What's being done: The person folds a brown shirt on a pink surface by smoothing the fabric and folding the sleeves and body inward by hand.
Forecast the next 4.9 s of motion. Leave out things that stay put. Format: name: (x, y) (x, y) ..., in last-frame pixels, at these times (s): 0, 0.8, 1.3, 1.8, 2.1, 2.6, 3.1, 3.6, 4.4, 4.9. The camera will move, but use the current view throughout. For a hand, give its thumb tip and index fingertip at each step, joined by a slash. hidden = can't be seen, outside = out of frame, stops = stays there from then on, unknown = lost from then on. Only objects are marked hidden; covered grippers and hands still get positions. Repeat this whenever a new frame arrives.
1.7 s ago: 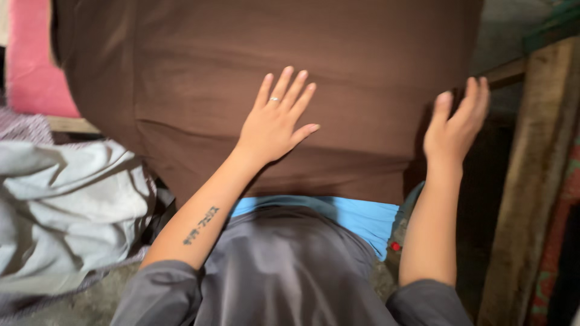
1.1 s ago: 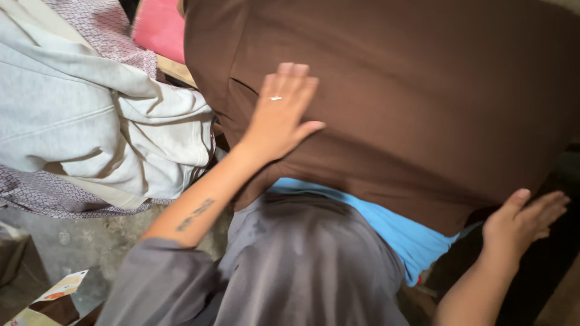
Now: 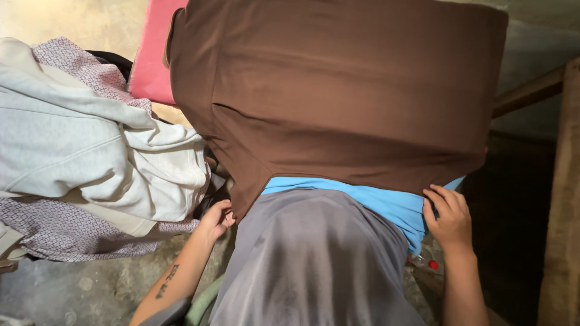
brown long-sleeved shirt: (340, 95) (344, 92) (345, 71) (351, 77) (350, 81) (342, 74) (341, 72) (335, 80) (345, 91) (341, 86)
left hand: (234, 200)/(232, 199) (114, 151)/(107, 157) unknown
right hand: (425, 201)/(426, 190) (484, 169)/(478, 170) (496, 114)/(491, 118) (500, 119)/(501, 119) (493, 144)/(518, 131) (499, 140)/(504, 138) (472, 115)/(477, 108) (445, 117)/(452, 122) (374, 131)/(400, 101) (370, 130)/(399, 95)

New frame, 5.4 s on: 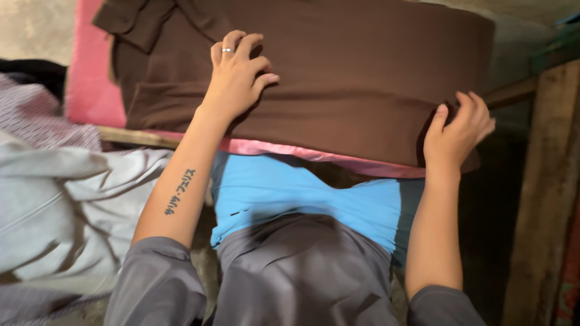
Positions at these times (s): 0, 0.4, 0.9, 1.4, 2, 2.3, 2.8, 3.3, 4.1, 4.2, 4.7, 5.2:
brown long-sleeved shirt: (308, 77) (314, 63) (322, 64) (316, 76) (316, 76) (308, 68) (322, 69) (314, 72) (314, 72) (314, 72) (320, 67) (318, 69)
left hand: (274, 78)/(267, 71) (286, 88)/(273, 80) (290, 72)/(279, 63) (293, 128)/(287, 83) (239, 119)/(214, 79) (163, 100)/(135, 89) (150, 107)/(132, 104) (225, 108)/(215, 86) (334, 114)/(325, 72) stops
right hand: (440, 108)/(457, 96) (453, 133)/(476, 126) (472, 123)/(476, 123) (359, 126)/(377, 97) (337, 120)/(360, 83) (331, 115)/(354, 81) (317, 122)/(340, 83) (318, 123)/(342, 83) (358, 122)/(398, 90) (374, 124)/(415, 94) (481, 139)/(493, 138) (485, 146)/(490, 153)

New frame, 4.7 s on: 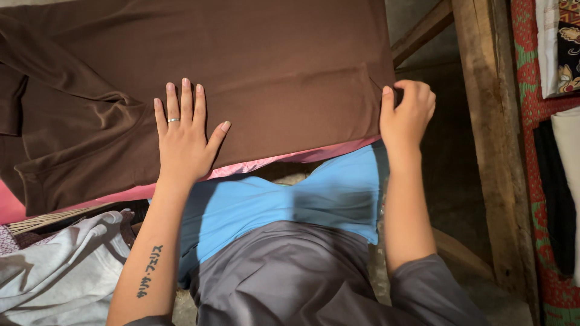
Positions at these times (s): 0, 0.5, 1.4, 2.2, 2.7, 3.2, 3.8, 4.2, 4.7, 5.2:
right hand: (385, 90)/(396, 85) (393, 95)/(400, 99) (322, 95)/(333, 73) (309, 98)/(336, 60) (311, 100)/(337, 62) (214, 140)/(212, 105) (194, 153)/(193, 107) (211, 137)/(212, 95) (288, 107)/(312, 65) (339, 99)/(367, 64)

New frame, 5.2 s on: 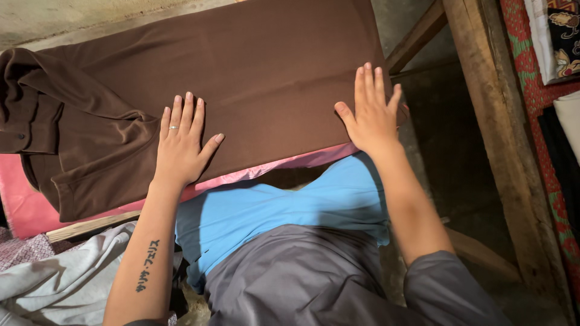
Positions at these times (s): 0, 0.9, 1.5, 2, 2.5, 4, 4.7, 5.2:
left hand: (221, 137)/(199, 100) (222, 136)/(199, 99) (222, 138)/(199, 101) (308, 140)/(294, 99) (278, 153)/(260, 114) (158, 177)/(112, 166) (160, 177)/(113, 165) (164, 174)/(119, 160)
right hand: (337, 105)/(363, 69) (256, 135)/(273, 92) (325, 114)/(353, 78) (327, 115)/(355, 80) (325, 114)/(351, 76) (185, 164)/(183, 120) (233, 145)/(237, 101) (308, 119)/(326, 80)

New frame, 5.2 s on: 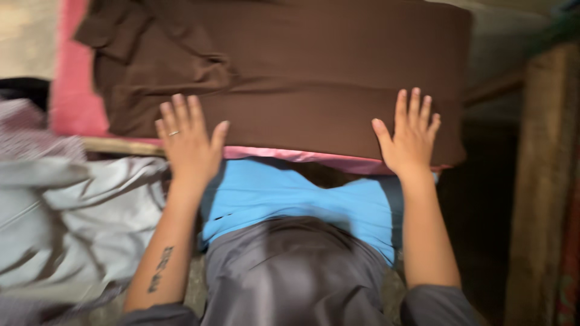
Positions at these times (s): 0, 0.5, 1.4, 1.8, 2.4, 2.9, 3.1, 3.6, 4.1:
left hand: (225, 125)/(190, 98) (244, 131)/(212, 100) outside/(426, 316) outside/(419, 311) (362, 140)/(365, 99) (360, 137)/(356, 95) stops
right hand: (375, 122)/(404, 92) (385, 123)/(416, 95) (381, 126)/(412, 97) (385, 123)/(416, 94) (371, 125)/(400, 99) (387, 137)/(423, 109) (398, 141)/(432, 115) (425, 158)/(450, 139) (418, 166)/(441, 146)

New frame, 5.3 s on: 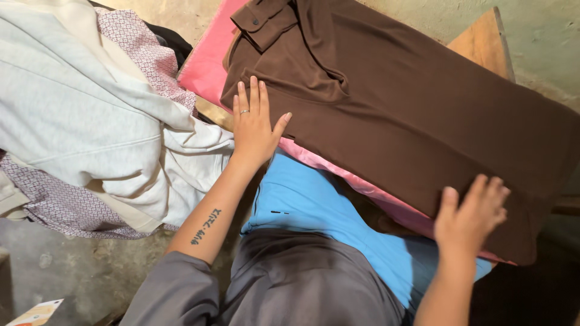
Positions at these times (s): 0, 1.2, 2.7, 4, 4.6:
brown long-sleeved shirt: (394, 113) (394, 113) (388, 99) (400, 121) (395, 122)
left hand: (288, 116)/(259, 81) (283, 82)/(245, 52) (276, 90)/(239, 56) (270, 103)/(275, 89) (269, 105)/(277, 98)
right hand: (450, 192)/(483, 181) (382, 111)/(408, 77) outside (486, 202)/(502, 208) (498, 195)/(522, 197)

